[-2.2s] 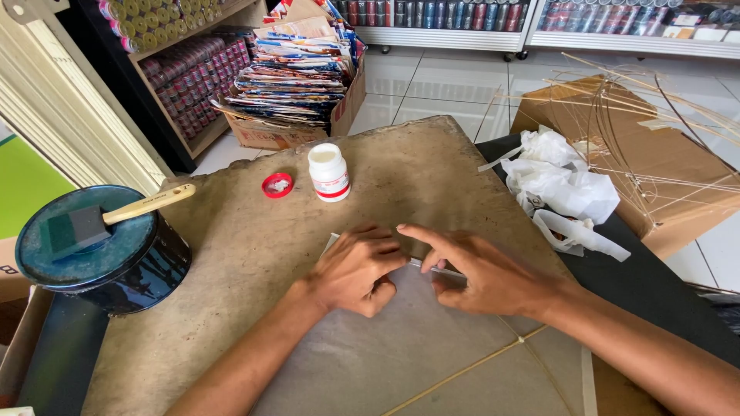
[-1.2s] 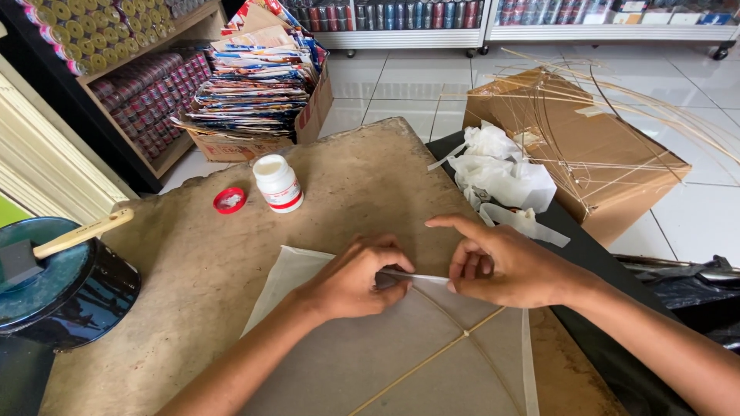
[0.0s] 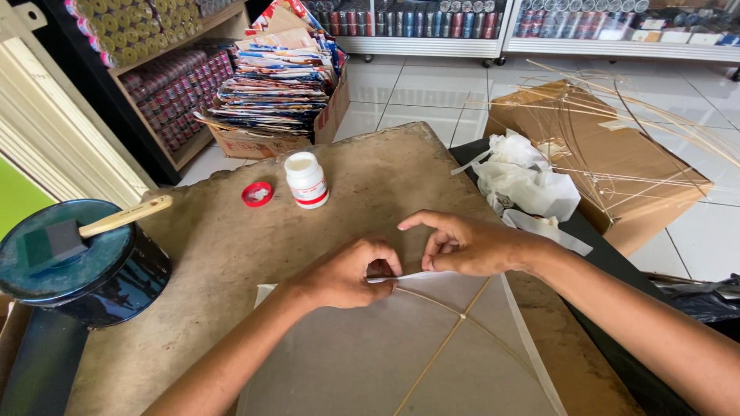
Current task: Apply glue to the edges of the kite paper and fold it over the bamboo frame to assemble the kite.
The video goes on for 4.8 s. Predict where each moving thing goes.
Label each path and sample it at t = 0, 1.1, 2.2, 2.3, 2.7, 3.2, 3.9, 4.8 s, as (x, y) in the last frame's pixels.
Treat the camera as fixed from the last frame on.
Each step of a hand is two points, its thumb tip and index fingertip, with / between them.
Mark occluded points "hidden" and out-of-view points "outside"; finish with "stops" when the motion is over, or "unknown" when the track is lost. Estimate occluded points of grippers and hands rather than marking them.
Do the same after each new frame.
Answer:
left hand: (392, 287)/(401, 279) (395, 293)/(408, 281) (399, 294)/(417, 279) (405, 293)/(417, 278) (399, 292)/(410, 276) (394, 294)/(403, 281) (390, 292)/(397, 282) (386, 292)/(398, 290)
right hand: (436, 268)/(402, 227) (456, 275)/(422, 251) (446, 276)/(415, 241) (445, 276)/(416, 240) (437, 274)/(411, 237) (461, 289)/(431, 238) (457, 285)/(427, 245) (464, 288)/(432, 251)

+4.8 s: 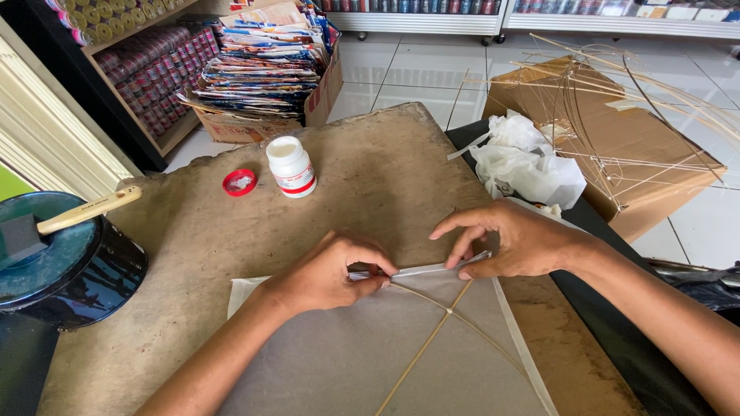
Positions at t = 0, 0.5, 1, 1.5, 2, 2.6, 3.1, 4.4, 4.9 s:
left hand: (382, 281)/(395, 280) (383, 282)/(393, 284) (378, 285)/(410, 269) (369, 295)/(412, 267) (366, 305)/(420, 266) (363, 309)/(412, 275) (365, 310)/(411, 280) (331, 300)/(373, 273) (426, 283)/(429, 262)
right hand: (464, 276)/(430, 237) (467, 279)/(425, 238) (479, 276)/(425, 239) (473, 276)/(420, 233) (470, 279)/(412, 231) (464, 282)/(403, 222) (461, 289)/(396, 229) (478, 262)/(423, 210) (488, 260)/(442, 203)

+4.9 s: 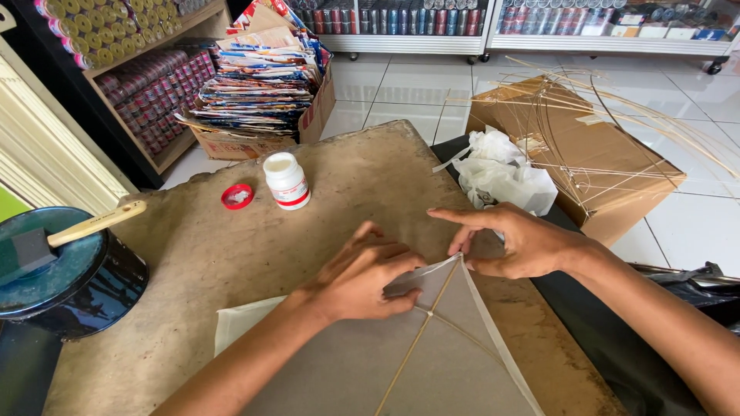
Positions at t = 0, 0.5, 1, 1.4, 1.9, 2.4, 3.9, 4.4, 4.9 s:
left hand: (415, 292)/(417, 272) (441, 279)/(445, 251) (443, 277)/(445, 252) (441, 277)/(443, 253) (443, 276)/(445, 256) (443, 274)/(443, 255) (434, 283)/(454, 253) (419, 281)/(452, 253) (394, 309)/(422, 285)
right hand: (473, 268)/(429, 214) (464, 262)/(425, 209) (462, 262)/(426, 205) (460, 261)/(426, 205) (458, 259)/(427, 202) (456, 259)/(428, 193) (478, 263)/(426, 201) (477, 264)/(429, 204) (481, 267)/(420, 207)

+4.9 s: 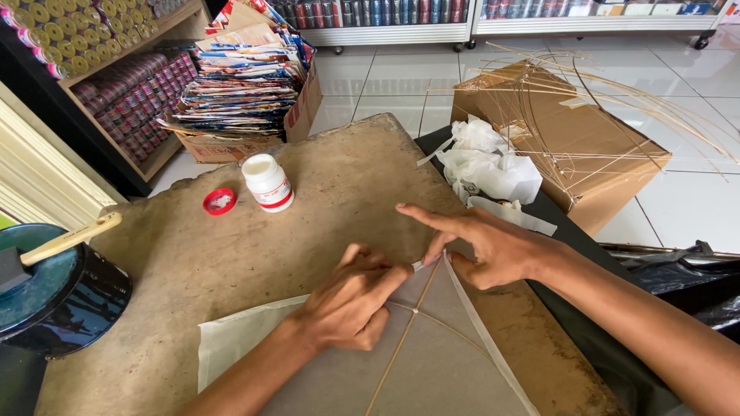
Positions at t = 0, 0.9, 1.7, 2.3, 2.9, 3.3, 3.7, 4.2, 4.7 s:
left hand: (376, 310)/(403, 284) (308, 338)/(358, 289) (276, 321)/(312, 275) (263, 321)/(296, 281) (273, 320)/(310, 283) (274, 319)/(312, 279) (268, 314)/(300, 277) (251, 298)/(276, 264) (246, 292)/(265, 264)
right hand: (462, 262)/(396, 205) (439, 263)/(406, 206) (444, 259)/(409, 210) (438, 263)/(407, 216) (356, 281)/(318, 259) (350, 286)/(314, 247) (352, 287)/(314, 249) (355, 287)/(317, 248) (358, 284)/(319, 248)

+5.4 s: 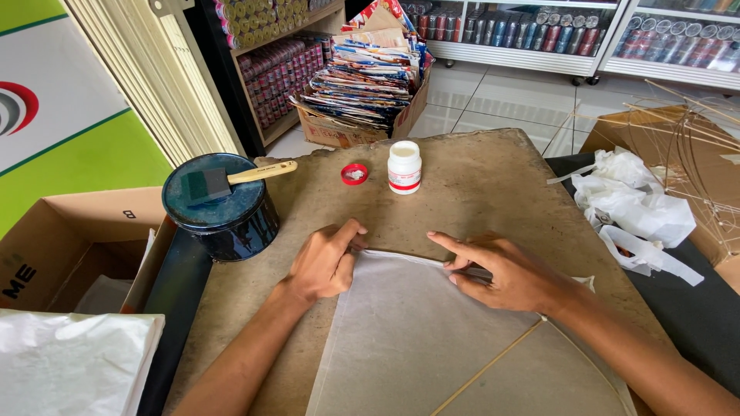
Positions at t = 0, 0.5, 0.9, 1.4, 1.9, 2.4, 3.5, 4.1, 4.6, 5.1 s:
white paper kite with bamboo frame: (449, 347) (438, 342) (440, 342) (444, 337) (458, 331) (459, 322) (450, 320) (455, 318) (460, 307) (469, 308)
left hand: (343, 254)/(364, 234) (365, 254)/(367, 235) (378, 275)/(381, 271) (423, 237)/(440, 230) (500, 244)/(518, 246) (464, 238)/(480, 231) (459, 217)/(483, 198) (467, 219)/(471, 201) (496, 203)/(501, 186) (515, 237)/(528, 219)
right hand: (457, 278)/(429, 234) (481, 274)/(451, 228) (499, 283)/(476, 225) (525, 263)/(520, 209) (556, 221)/(556, 178) (543, 251)/(534, 213) (535, 247)/(530, 208) (522, 250)/(516, 209) (538, 234)/(533, 198) (549, 235)/(540, 198)

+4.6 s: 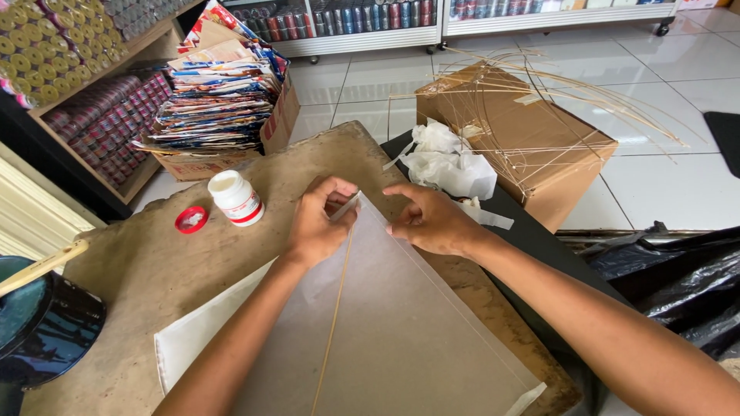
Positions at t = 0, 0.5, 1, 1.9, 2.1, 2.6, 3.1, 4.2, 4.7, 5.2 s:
white paper kite with bamboo frame: (347, 329) (354, 327) (356, 335) (352, 333) (351, 332) (329, 323) stops
white glue jar with red label: (236, 199) (236, 199) (236, 199) (236, 199) (236, 199) (234, 206) (231, 206) (255, 202) stops
left hand: (355, 210)/(355, 192) (375, 242)/(383, 219) (355, 241)/(377, 228) (328, 228)/(326, 216) (295, 214)/(293, 207) (252, 220)/(197, 195) (256, 222)/(212, 194) (268, 215)/(236, 202) stops
right hand: (394, 231)/(385, 195) (406, 227)/(393, 192) (405, 230)/(395, 195) (410, 221)/(396, 190) (404, 224)/(390, 191) (323, 222)/(308, 187) (243, 222)/(234, 188) (274, 223)/(267, 206) (273, 225)/(267, 209) (276, 223)/(262, 202)

